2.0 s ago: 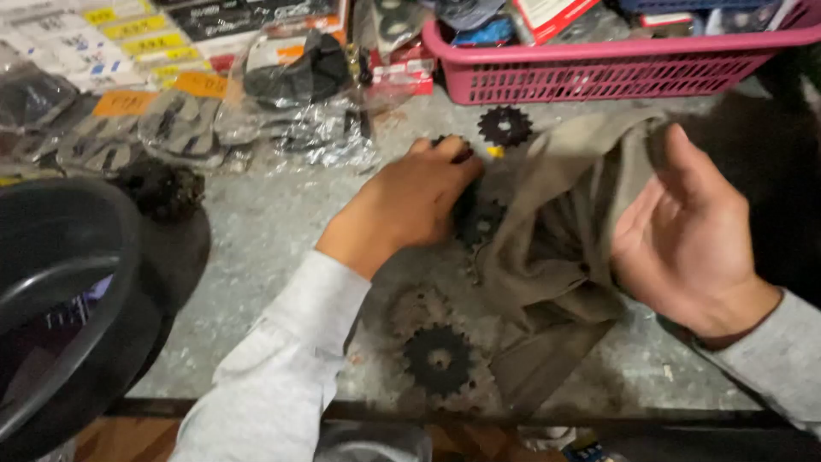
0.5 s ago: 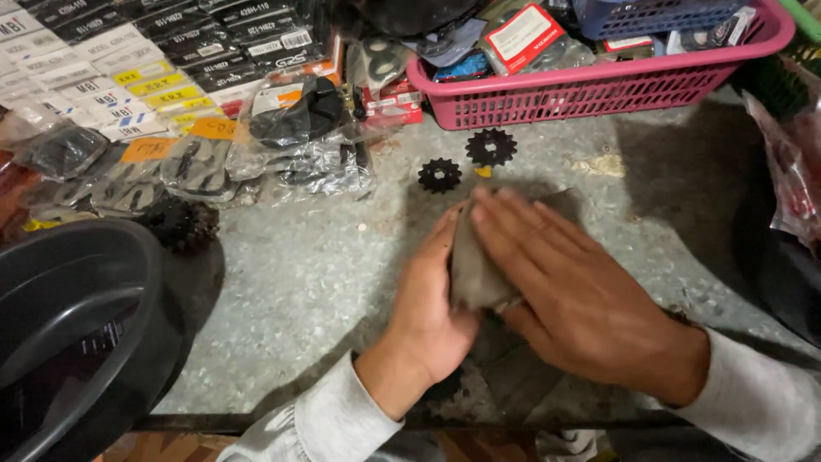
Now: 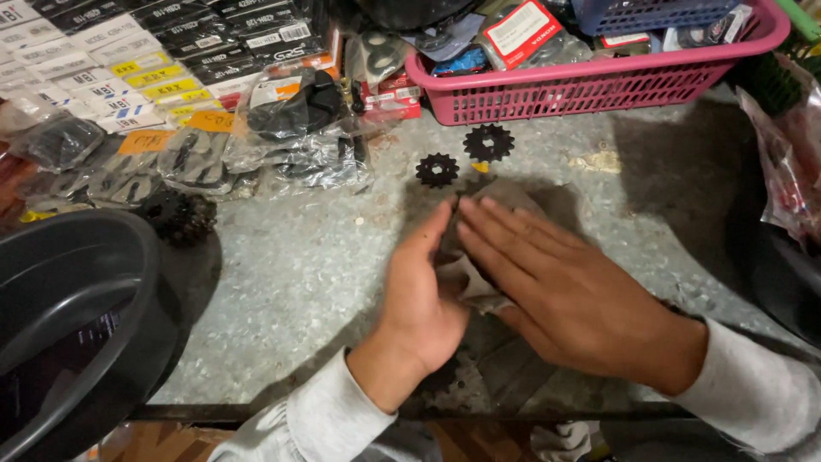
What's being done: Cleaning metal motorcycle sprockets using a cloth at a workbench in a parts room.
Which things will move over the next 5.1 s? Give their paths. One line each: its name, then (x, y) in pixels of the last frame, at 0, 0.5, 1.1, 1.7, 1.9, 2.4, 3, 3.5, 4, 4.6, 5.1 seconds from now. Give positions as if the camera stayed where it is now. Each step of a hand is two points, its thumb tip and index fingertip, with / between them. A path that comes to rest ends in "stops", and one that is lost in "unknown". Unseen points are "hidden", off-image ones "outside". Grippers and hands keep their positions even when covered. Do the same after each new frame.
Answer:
grey-brown cloth: (494, 263) (481, 248) (532, 282) (518, 291) (536, 284) (536, 283) (535, 288) (533, 295) stops
black sprocket: hidden (459, 195) (515, 251) (516, 241) (509, 242) (496, 236) (492, 235) (496, 249) (504, 253) (490, 239) (489, 236)
left hand: (438, 214)/(461, 214) (425, 200)/(462, 181) (489, 233)/(505, 227) (458, 212)/(500, 212) (479, 238)/(516, 216) (488, 244)/(501, 211) (483, 242)/(490, 197) (494, 250)/(498, 218) (495, 250)/(497, 219) (486, 241)/(484, 214) (485, 234)/(485, 213)
right hand: (505, 311)/(462, 225) (509, 288)/(463, 221) (552, 225)/(549, 198) (533, 249)/(518, 222) (552, 219)/(541, 188) (534, 240)/(525, 185) (538, 227)/(524, 216) (536, 245)/(534, 219) (543, 242)/(548, 221) (530, 243)/(538, 212) (535, 242)/(546, 212)

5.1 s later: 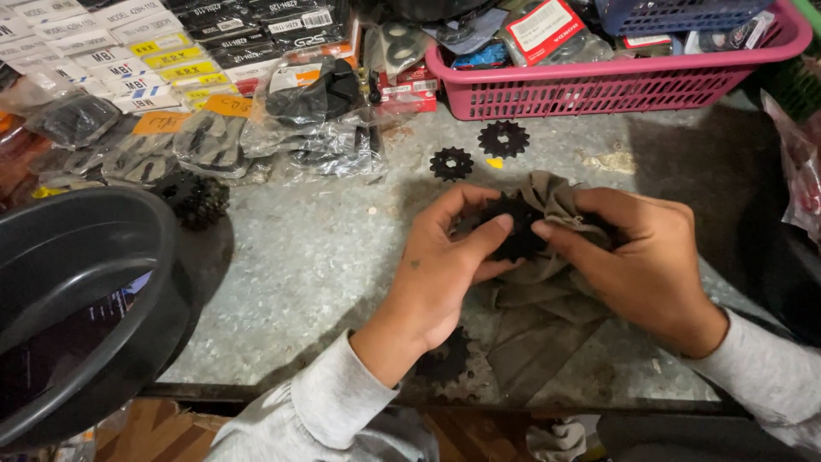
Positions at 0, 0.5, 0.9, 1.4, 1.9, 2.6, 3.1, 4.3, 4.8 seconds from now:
grey-brown cloth: (545, 285) (546, 263) (545, 263) (525, 257) (503, 265) (523, 266) (528, 262) (526, 309) (524, 308)
black sprocket: (508, 227) (475, 229) (450, 232) (467, 237) (469, 247) (470, 246) (481, 262) (393, 253) (384, 262)
left hand: (504, 225)/(505, 204) (445, 192)/(486, 197) (429, 198)/(491, 168) (440, 183)/(530, 173) (452, 181)/(549, 180) (463, 196)/(532, 168) (481, 204)/(516, 203) (390, 268)/(397, 241) (382, 285)/(389, 254)
right hand: (554, 235)/(565, 206) (594, 196)/(562, 174) (580, 203)/(561, 170) (491, 313)/(474, 286) (506, 279)/(491, 248) (522, 280)/(514, 249) (529, 254)/(518, 214) (541, 290)/(528, 275) (542, 290)/(528, 274)

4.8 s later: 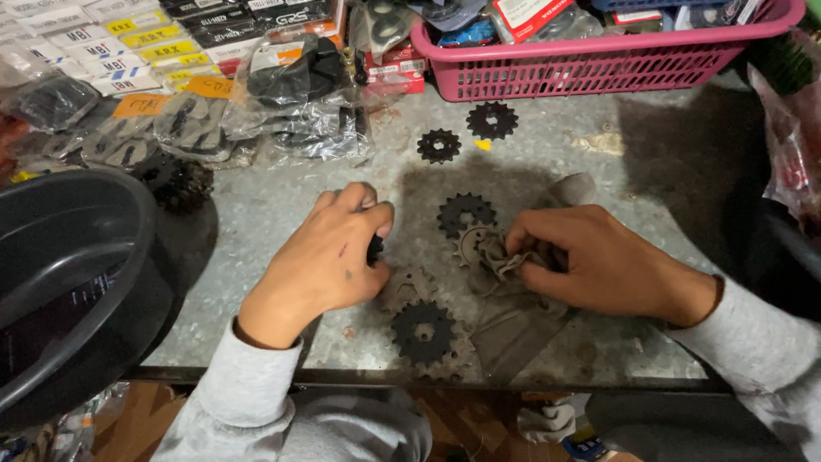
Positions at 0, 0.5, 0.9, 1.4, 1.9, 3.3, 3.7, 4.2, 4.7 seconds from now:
grey-brown cloth: (516, 293) (515, 294) (517, 293) (509, 275) (532, 226) (494, 242) (504, 249) (537, 248) (538, 248)
black sprocket: (373, 246) (367, 235) (352, 239) stops
black sprocket: (423, 331) (423, 331) (423, 331) (433, 294) (487, 218) hidden (490, 248) (510, 229) (487, 220)
left hand: (372, 271)/(379, 240) (381, 258)/(375, 215) (443, 364)/(447, 288) (440, 338)/(459, 267) (457, 210)/(477, 202) (432, 180)/(499, 193) (452, 194)/(505, 209) (503, 259)/(521, 216) (496, 241)/(508, 181)
right hand: (534, 274)/(520, 258) (533, 273)/(520, 259) (535, 265)/(521, 252) (510, 310)/(482, 219) (541, 192)/(547, 151) (507, 235)/(496, 158) (517, 245)/(492, 188) (541, 208)/(548, 185) (530, 223)/(523, 209)

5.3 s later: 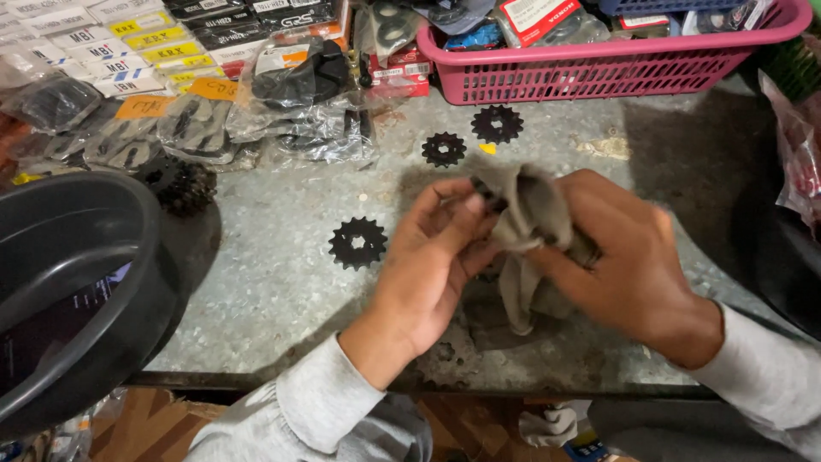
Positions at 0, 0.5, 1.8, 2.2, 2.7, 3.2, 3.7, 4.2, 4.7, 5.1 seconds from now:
grey-brown cloth: (529, 237) (536, 232) (535, 250) (499, 231) (528, 249) (502, 284) (508, 315) stops
black sprocket: (491, 198) (502, 230) (502, 230) (496, 225) (488, 218) (481, 215) (377, 194) (364, 223) (368, 235) (368, 243)
left hand: (471, 209)/(474, 187) (472, 218)/(492, 195) (485, 213)/(512, 183) (464, 207)/(504, 204) (444, 196)/(485, 182) (439, 196)/(490, 186) (365, 195)/(371, 155) (373, 248)/(373, 205) (370, 257)/(366, 201) (369, 268)/(372, 212)
right hand: (536, 251)/(542, 219) (558, 208)/(541, 180) (550, 231)/(547, 195) (526, 275)/(499, 243) (555, 229)/(544, 199) (517, 287)/(463, 253) (521, 298)/(490, 279) stops

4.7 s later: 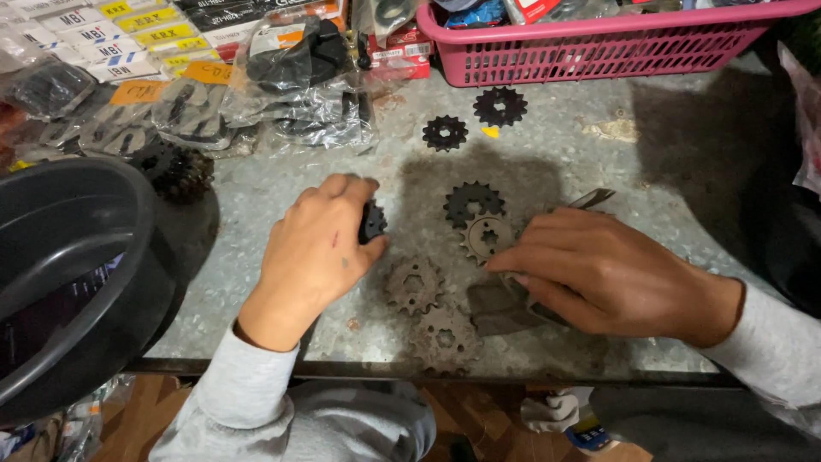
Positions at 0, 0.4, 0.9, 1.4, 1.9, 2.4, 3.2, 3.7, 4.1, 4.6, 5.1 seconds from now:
grey-brown cloth: (511, 303) (510, 303) (510, 304) (510, 304) (510, 305) (508, 306) (508, 305) (514, 305) (523, 288) (579, 201) (534, 195)
small black sprocket: (445, 132) (445, 132) (445, 132) (445, 132) (445, 132) (445, 132) (445, 132) (445, 132) (459, 124) (525, 141) (520, 192)
left hand: (372, 243)/(368, 186) (371, 254)/(374, 197) (374, 250)/(379, 206) (372, 251)/(375, 191) (367, 255)/(379, 207) (369, 251)/(375, 206) (374, 247)/(378, 200) (438, 205)/(434, 166) (450, 141)/(443, 122) (518, 137)/(549, 101) (498, 173)/(523, 165)
right hand: (527, 285)/(496, 266) (527, 284)/(496, 267) (528, 285)/(494, 268) (526, 285)/(495, 269) (527, 284)/(496, 269) (526, 288)/(492, 271) (525, 287)/(491, 270) (526, 289)/(494, 273) (521, 278)/(491, 235) (633, 123)/(612, 132) (553, 203)/(535, 150)

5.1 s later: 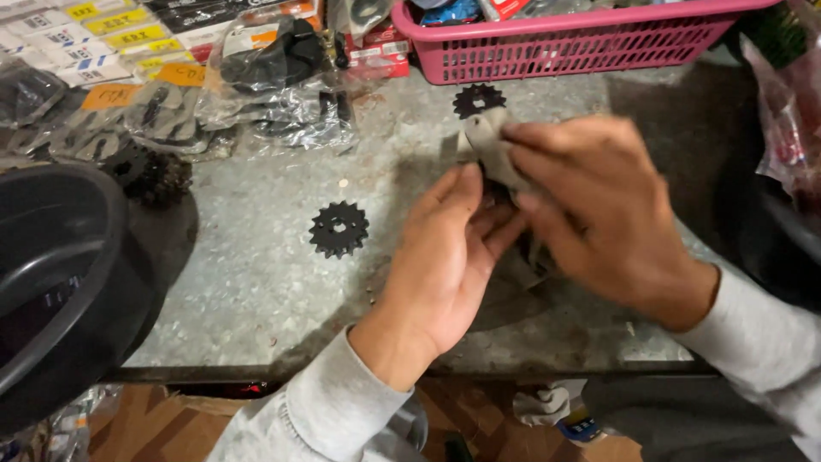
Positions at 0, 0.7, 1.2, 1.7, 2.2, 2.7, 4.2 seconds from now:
grey-brown cloth: (507, 193) (477, 208) (541, 215) (556, 233) (468, 197) (464, 191) (485, 289)
small black sprocket: (494, 190) (513, 197) (528, 202) (519, 192) hidden hidden (300, 129)
left hand: (472, 171)/(496, 163) (422, 154)/(479, 151) (505, 212)/(525, 178) (512, 216)/(518, 174) (471, 201)/(487, 183) (461, 197)/(473, 174) (265, 144)/(270, 78)
right hand: (527, 200)/(506, 148) (499, 236)/(472, 190) (541, 177)/(521, 147) (572, 166)/(538, 144) (501, 239)/(479, 159) (508, 243)/(477, 198) (516, 284)/(480, 264)

